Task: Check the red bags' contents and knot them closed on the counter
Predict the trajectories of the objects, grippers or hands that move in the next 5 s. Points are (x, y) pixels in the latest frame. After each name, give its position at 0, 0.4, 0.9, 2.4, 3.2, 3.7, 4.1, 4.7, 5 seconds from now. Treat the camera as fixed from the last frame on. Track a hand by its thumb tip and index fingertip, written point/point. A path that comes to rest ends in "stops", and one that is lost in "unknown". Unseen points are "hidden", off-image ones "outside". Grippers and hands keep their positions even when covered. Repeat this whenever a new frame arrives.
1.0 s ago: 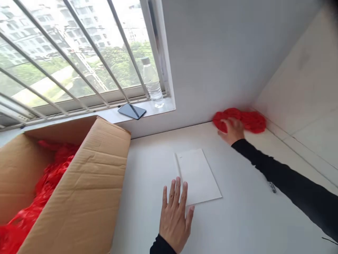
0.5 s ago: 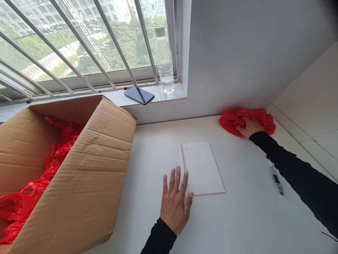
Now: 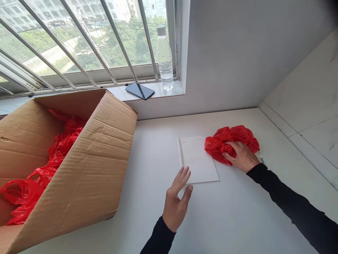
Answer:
red plastic bag: (219, 149) (220, 152) (220, 152) (219, 158) (195, 192) (198, 197) (196, 195) (197, 193) (194, 192)
left hand: (192, 186)/(192, 171) (181, 190)/(184, 219) (179, 184)/(176, 202) (187, 183)/(191, 172) (190, 197)/(193, 192) (188, 200)/(195, 190) (183, 189)/(177, 185) (196, 193)/(196, 190) (180, 188)/(179, 186)
right hand: (224, 152)/(225, 144) (232, 175)/(232, 161) (243, 206)/(246, 192) (225, 161)/(226, 157) (209, 193)/(205, 193) (211, 196)/(208, 197) (213, 196)/(210, 197) (214, 196)/(212, 198) (215, 196)/(213, 198)

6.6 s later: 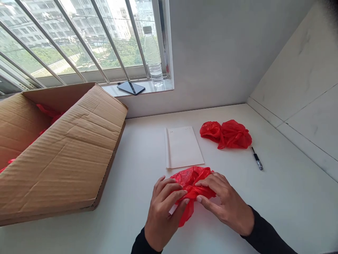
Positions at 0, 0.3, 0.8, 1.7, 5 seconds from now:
red plastic bag: (190, 186) (187, 183) (188, 186) (181, 193) (174, 195)
left hand: (184, 200)/(189, 196) (158, 185)/(161, 179) (155, 185)/(153, 181) (168, 200)/(166, 184) (144, 182)/(153, 173)
right hand: (199, 196)/(197, 189) (217, 178)/(217, 179) (222, 176)/(221, 177) unknown

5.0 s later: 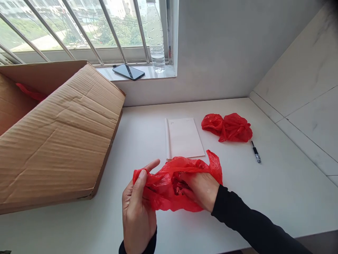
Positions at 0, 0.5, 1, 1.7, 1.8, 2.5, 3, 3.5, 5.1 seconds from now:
red plastic bag: (177, 185) (184, 186) (185, 186) (180, 183) (180, 183) (180, 182) (184, 183) (189, 185) (204, 197)
left hand: (146, 171)/(155, 163) (151, 174)/(161, 175) (154, 173)/(161, 167) (151, 173)/(159, 164) (151, 173)/(159, 165) (149, 171)/(157, 162) (148, 172)/(156, 164) (145, 176)/(155, 185) (232, 209)/(232, 194)

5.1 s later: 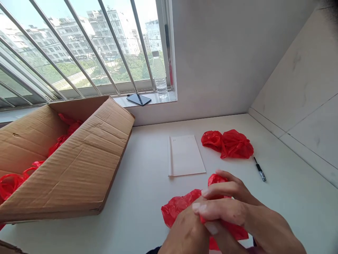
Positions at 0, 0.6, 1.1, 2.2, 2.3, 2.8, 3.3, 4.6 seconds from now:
red plastic bag: (193, 208) (198, 218) (190, 213) (195, 223) (197, 221) (189, 209) (191, 210) (198, 207)
left hand: (220, 223)/(222, 209) (235, 240)/(232, 249) (197, 212)/(200, 202) (195, 214)/(203, 198) (196, 216)/(205, 199) (166, 217)/(175, 197) (196, 235)/(194, 204) unknown
right hand: (216, 215)/(208, 218) (214, 207)/(207, 198) (201, 210)/(199, 209) (192, 199)/(185, 197) (194, 195)/(188, 196) (209, 184)/(208, 191) (209, 200)/(208, 198) (234, 182)/(225, 167)

